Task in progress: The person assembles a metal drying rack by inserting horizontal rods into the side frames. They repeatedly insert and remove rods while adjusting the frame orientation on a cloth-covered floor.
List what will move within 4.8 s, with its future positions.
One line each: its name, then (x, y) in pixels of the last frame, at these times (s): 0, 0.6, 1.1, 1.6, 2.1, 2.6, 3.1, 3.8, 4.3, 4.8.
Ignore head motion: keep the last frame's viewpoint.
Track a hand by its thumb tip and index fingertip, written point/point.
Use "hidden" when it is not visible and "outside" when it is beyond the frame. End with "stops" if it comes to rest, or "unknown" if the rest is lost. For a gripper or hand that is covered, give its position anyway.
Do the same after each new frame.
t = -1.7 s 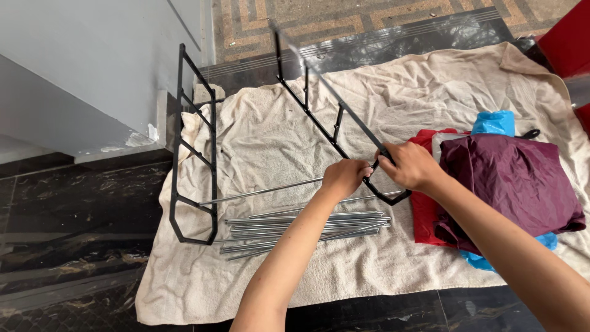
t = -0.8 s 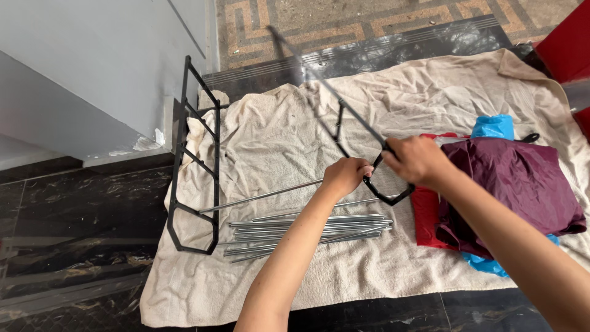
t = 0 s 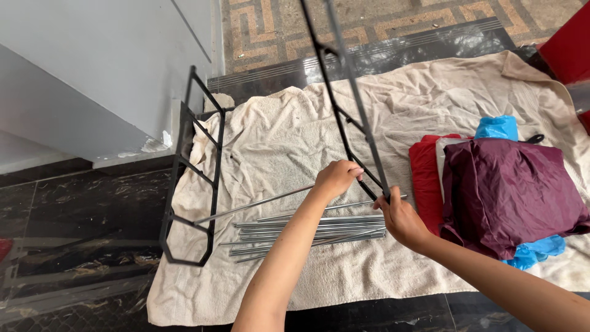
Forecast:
black ladder-shaped side frame: (347, 103) (334, 124) (336, 116) (328, 109) (363, 96) (373, 182) (395, 75) (350, 120) (353, 114) (339, 117)
silver metal rod: (278, 197) (273, 192) (274, 184) (276, 188) (277, 189) (276, 194) (272, 193) (275, 192) (270, 200) (274, 200)
left hand: (361, 170)/(358, 182) (362, 173)/(354, 179) (359, 158)/(356, 154) (351, 163)/(341, 163) (351, 165)/(344, 166) (351, 162)/(343, 140) (351, 167)/(342, 167) (356, 174)/(348, 174) stops
right hand: (383, 202)/(388, 196) (380, 158)/(388, 164) (375, 124)/(385, 136) (374, 142)/(384, 150) (387, 187)/(385, 191) (368, 192)/(364, 173) (375, 193)/(370, 198) (381, 154)/(372, 135) (369, 182)/(370, 167) (368, 163)/(374, 165)

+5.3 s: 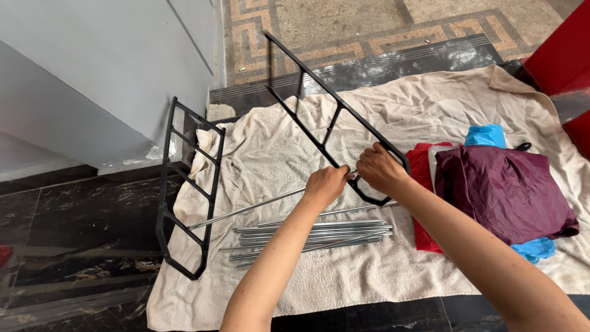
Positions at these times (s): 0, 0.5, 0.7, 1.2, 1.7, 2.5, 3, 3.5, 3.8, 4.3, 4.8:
black ladder-shaped side frame: (332, 122) (327, 100) (341, 127) (344, 97) (424, 104) (368, 153) (364, 169) stops
black ladder-shaped side frame: (190, 184) (190, 184) (190, 184) (190, 184) (190, 184) (190, 184) (190, 184) (190, 184) (190, 184) (109, 268) (95, 278)
silver metal rod: (272, 200) (274, 202) (273, 199) (276, 200) (249, 202) (259, 209) (265, 216) (268, 236) (287, 243) (292, 231) (311, 240)
left hand: (353, 175)/(346, 176) (349, 170)/(344, 173) (353, 174)/(347, 174) (351, 169)/(347, 172) (314, 162)/(312, 167) (307, 179)/(309, 175) (279, 212)/(281, 205) (249, 243)/(254, 237) (244, 258)/(244, 247) (206, 237)/(203, 219) (192, 235)/(193, 208)
right hand: (366, 169)/(369, 168) (367, 163)/(372, 164) (365, 171)/(374, 172) (366, 170)/(374, 164) (394, 171)/(395, 167) (383, 194)/(374, 189) (352, 181)/(333, 159) (282, 223)/(286, 211) (270, 249)/(279, 235) (273, 243)/(264, 238) (253, 258)/(259, 246)

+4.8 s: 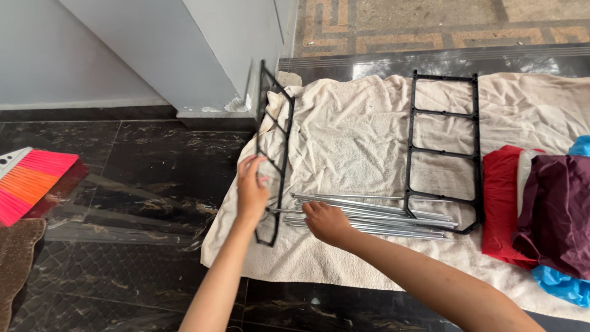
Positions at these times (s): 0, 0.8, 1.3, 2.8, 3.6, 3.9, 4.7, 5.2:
black ladder-shaped side frame: (272, 155) (299, 151) (315, 130) (325, 109) (322, 101) (275, 105) (309, 109) (306, 144)
silver metal rod: (364, 214) (417, 205) (422, 215) (424, 238) (426, 237) (444, 248) (377, 231) hidden
left hand: (258, 182)/(265, 157) (295, 202)/(298, 169) (299, 197)/(307, 171) (294, 196)/(306, 167) (295, 190)/(303, 161) (273, 181)/(277, 152) (281, 187)/(299, 165) (305, 201)/(318, 178)
right hand: (304, 219)/(310, 210) (318, 210)/(321, 207) (318, 201)/(324, 202) (320, 194)/(321, 199) (325, 191)/(330, 203) (349, 199)/(352, 211) (335, 230)/(318, 218) (393, 210)/(375, 196)

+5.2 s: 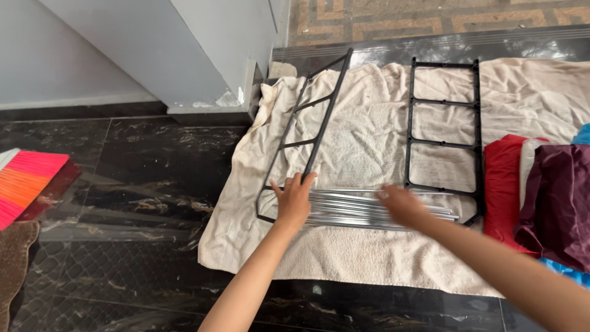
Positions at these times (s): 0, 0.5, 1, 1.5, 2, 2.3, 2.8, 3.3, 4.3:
black ladder-shaped side frame: (444, 143) (444, 143) (438, 136) (425, 89) (375, 135) (381, 153) (403, 165) (401, 166) (402, 177)
black ladder-shaped side frame: (301, 140) (310, 152) (309, 153) (310, 154) (310, 154) (310, 154) (310, 154) (308, 153) (321, 149)
left hand: (301, 198)/(313, 174) (325, 207)/(329, 189) (324, 205)/(329, 191) (311, 184)/(314, 168) (330, 188)/(329, 180) (340, 203)/(334, 183) (349, 199)/(355, 182) (308, 214)/(306, 197) (331, 197)/(337, 189)
right hand: (390, 204)/(372, 191) (422, 191)/(408, 175) (394, 173)/(399, 170) (426, 142)/(431, 135) (427, 167)/(423, 164) (422, 197)/(419, 193) (428, 210)/(430, 207) (426, 219)/(423, 211) (438, 229)/(421, 212)

